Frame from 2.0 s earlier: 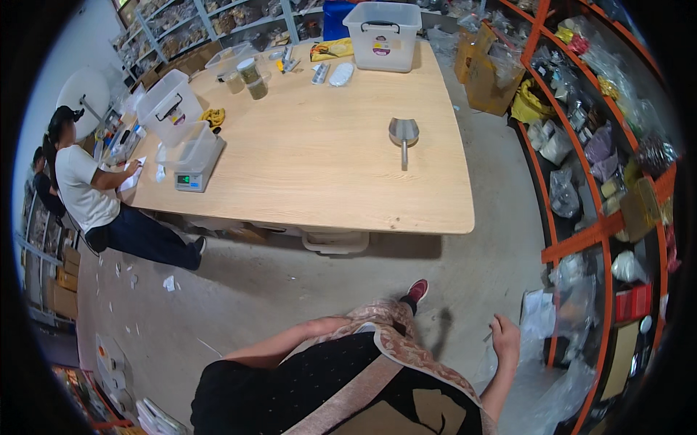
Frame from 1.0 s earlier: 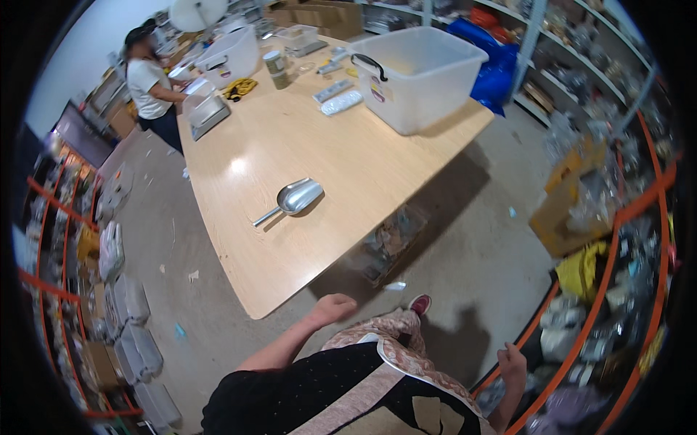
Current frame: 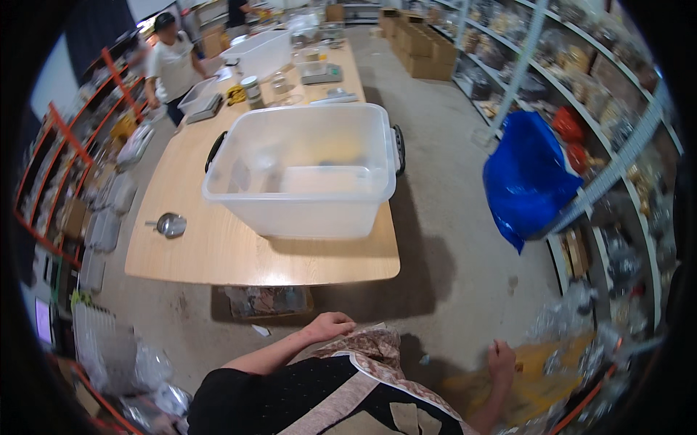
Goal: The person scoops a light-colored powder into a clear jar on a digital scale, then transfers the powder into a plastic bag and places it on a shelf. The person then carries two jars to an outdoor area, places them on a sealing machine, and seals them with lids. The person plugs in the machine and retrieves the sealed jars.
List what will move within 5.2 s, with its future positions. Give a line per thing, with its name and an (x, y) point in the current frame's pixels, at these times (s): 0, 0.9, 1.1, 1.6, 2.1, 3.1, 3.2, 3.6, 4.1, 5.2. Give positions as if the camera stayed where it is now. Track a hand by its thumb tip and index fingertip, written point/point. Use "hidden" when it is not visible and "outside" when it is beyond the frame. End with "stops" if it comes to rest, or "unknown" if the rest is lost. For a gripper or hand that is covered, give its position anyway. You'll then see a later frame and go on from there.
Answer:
clear jar of beige powder: hidden (319, 53) (319, 53) (319, 53) (312, 62) (344, 37) (350, 44) (345, 59) stops
clear jar of beige powder: (280, 82) (280, 82) (280, 82) (280, 82) (280, 82) (280, 82) (280, 82) (280, 82) (281, 87) (311, 53)
left hand: (352, 326)/(350, 327) (450, 177)/(446, 183) (425, 177)/(423, 184) (380, 128)/(379, 134) (358, 102)/(356, 109) (302, 73)/(297, 77) (300, 73)/(294, 77) (299, 76)/(293, 80) (287, 83)/(271, 81) (317, 53)/(304, 54)
right hand: (491, 347)/(495, 343) (502, 156)/(503, 157) (448, 102)/(444, 102) (375, 58)/(373, 59) (315, 64)/(300, 58) (352, 39)/(344, 30) (357, 46)/(350, 39) (349, 61)/(345, 54) (348, 66)/(342, 57) (346, 66)/(340, 59)

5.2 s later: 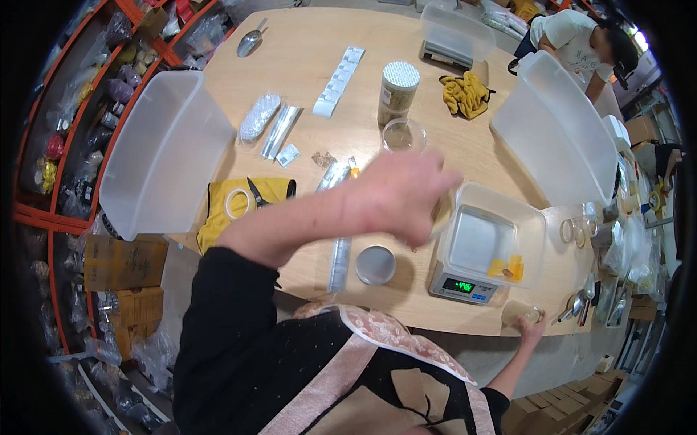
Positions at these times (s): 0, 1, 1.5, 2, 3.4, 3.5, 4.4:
clear jar of beige powder: (521, 315) outside outside (549, 431) (639, 349) (640, 349) (658, 317)
clear jar of beige powder: (438, 212) (482, 378) (561, 378) (597, 364) (648, 311) (649, 310) (660, 294)
left hand: (418, 229)/(441, 187) (478, 392)/(504, 368) (559, 386)/(575, 372) (597, 370)/(607, 357) (648, 316)/(652, 307) (649, 315)/(653, 306) (660, 298)/(663, 291)
right hand: (520, 321)/(543, 313) outside outside (542, 430)/(545, 434) (633, 354)/(634, 356) (634, 353)/(635, 354) (654, 320)/(654, 320)

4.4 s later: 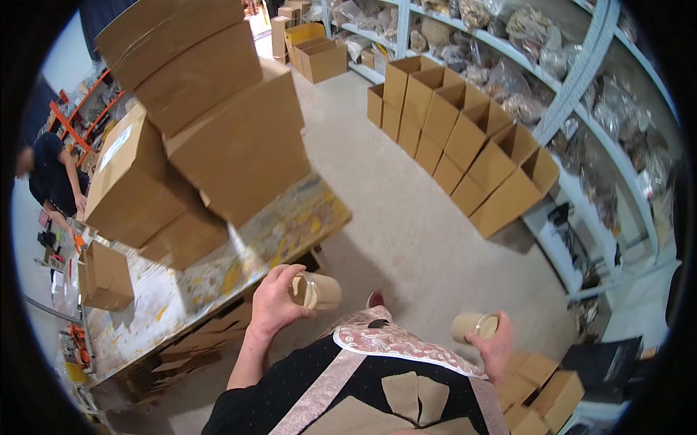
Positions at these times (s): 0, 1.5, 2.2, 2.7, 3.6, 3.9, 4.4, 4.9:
clear jar of beige powder: (475, 327) (373, 59) (293, 31) (275, 29) (259, 21) (252, 15) (252, 12) (252, 7)
clear jar of beige powder: (315, 291) (301, 68) (252, 57) (230, 46) (218, 31) (218, 29) (222, 21) (225, 18)
left hand: (312, 315)/(303, 271) (307, 69)/(290, 67) (257, 54)/(244, 59) (233, 45)/(223, 49) (218, 31)/(214, 31) (220, 29)/(214, 30) (223, 21)/(220, 21) (226, 18)/(222, 19)
right hand: (470, 336)/(499, 312) (373, 59)/(375, 54) (293, 31)/(292, 26) (275, 29)/(275, 25) (258, 21)/(262, 18) (252, 15)/(254, 13) (251, 12)/(255, 9) (252, 7)/(255, 4)

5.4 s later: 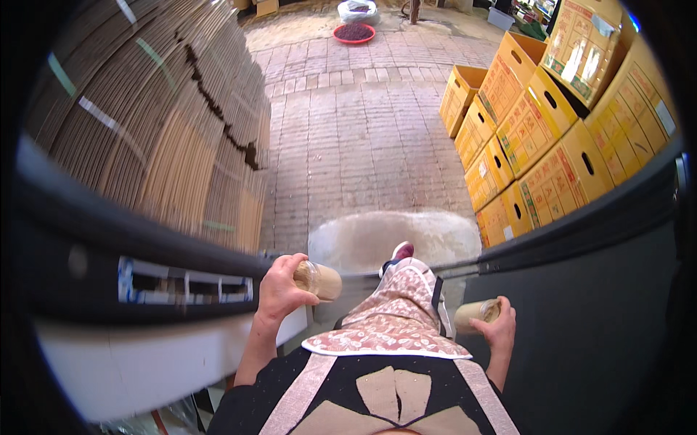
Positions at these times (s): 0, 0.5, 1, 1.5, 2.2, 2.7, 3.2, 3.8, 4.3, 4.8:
clear jar of beige powder: (477, 316) (457, 130) (442, 56) (457, 26) (490, 29) (520, 27) (545, 44) (578, 60) (596, 79) (616, 96)
clear jar of beige powder: (317, 281) (317, 133) (344, 45) (388, 10) (459, 1) (477, 6) (524, 20) (547, 34) (583, 56) (594, 71)
left hand: (315, 300)/(305, 259) (315, 150)/(300, 130) (342, 56)/(336, 45) (384, 16)/(379, 10) (456, 3)/(459, 0) (475, 9)/(473, 6) (522, 21)/(525, 20) (547, 36)/(545, 33) (580, 55)/(582, 55) (592, 71)/(592, 69)
right hand: (473, 325)/(501, 299) (453, 145)/(471, 126) (441, 66)/(457, 60) (455, 34)/(469, 30) (490, 36)/(502, 39) (520, 33)/(529, 35) (544, 48)/(552, 54) (577, 64)/(584, 68) (593, 82)/(600, 88) (614, 99)/(619, 104)

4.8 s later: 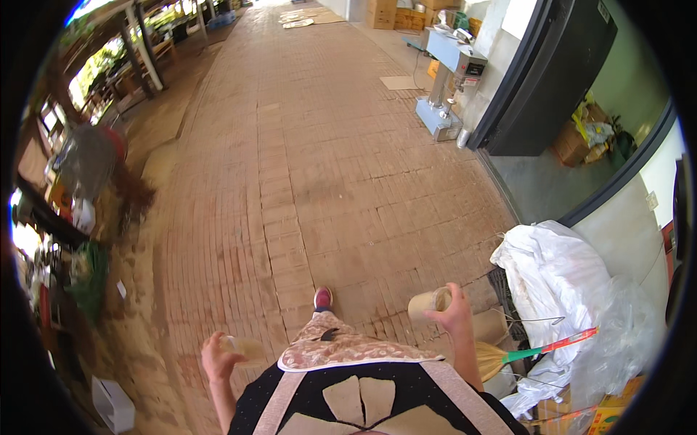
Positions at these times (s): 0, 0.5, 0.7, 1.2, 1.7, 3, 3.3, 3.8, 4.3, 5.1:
clear jar of beige powder: (429, 304) (455, 234) (464, 186) (453, 119) (445, 120) (422, 131) (424, 126) stops
clear jar of beige powder: (241, 349) (337, 142) (354, 131) (376, 109) (412, 93) (410, 125) stops
clear plastic sleeve of lids: (463, 138) (463, 138) (463, 138) (463, 138) (463, 138) (463, 138) (463, 138) (463, 138) (463, 138) (474, 124)
left hand: (243, 360)/(222, 336) (329, 156)/(328, 133) (348, 141)/(342, 126) (373, 119)/(362, 109) (412, 104)/(406, 94) (409, 98)/(397, 93) (412, 83)/(402, 81) (409, 82)/(401, 79) (409, 85)/(400, 82) (416, 91)/(411, 87)
right hand: (426, 315)/(450, 286) (452, 234)/(474, 226) (461, 187)/(478, 179) (453, 121)/(460, 114) (446, 123)/(445, 114) (424, 136)/(419, 122) (457, 90)/(456, 90) (480, 51)/(482, 54) (488, 56)/(488, 61) (483, 107)/(485, 112)

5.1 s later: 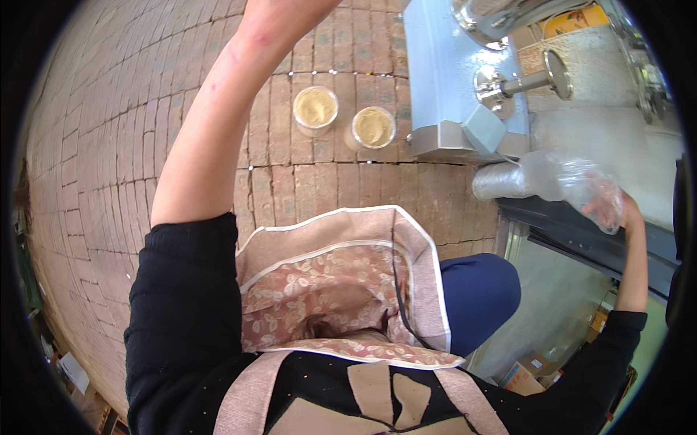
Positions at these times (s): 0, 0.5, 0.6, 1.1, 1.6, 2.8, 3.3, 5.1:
clear plastic sleeve of lids: (544, 179) (529, 180) (535, 187) (523, 191) (517, 205) (522, 209) (529, 200) (492, 180)
left hand: outside (557, 221)/(538, 189) (540, 197)/(537, 185) (563, 289)/(577, 268) (524, 210)/(501, 219) (526, 259)/(512, 262) (496, 262)/(483, 261) (422, 139)/(428, 158)
right hand: (603, 185)/(592, 187) (540, 212)/(528, 197) (537, 205)/(526, 185) (513, 184)/(509, 175) (496, 192)/(501, 179) (502, 197)/(518, 176) (516, 197)/(519, 172) (410, 189)/(413, 140)

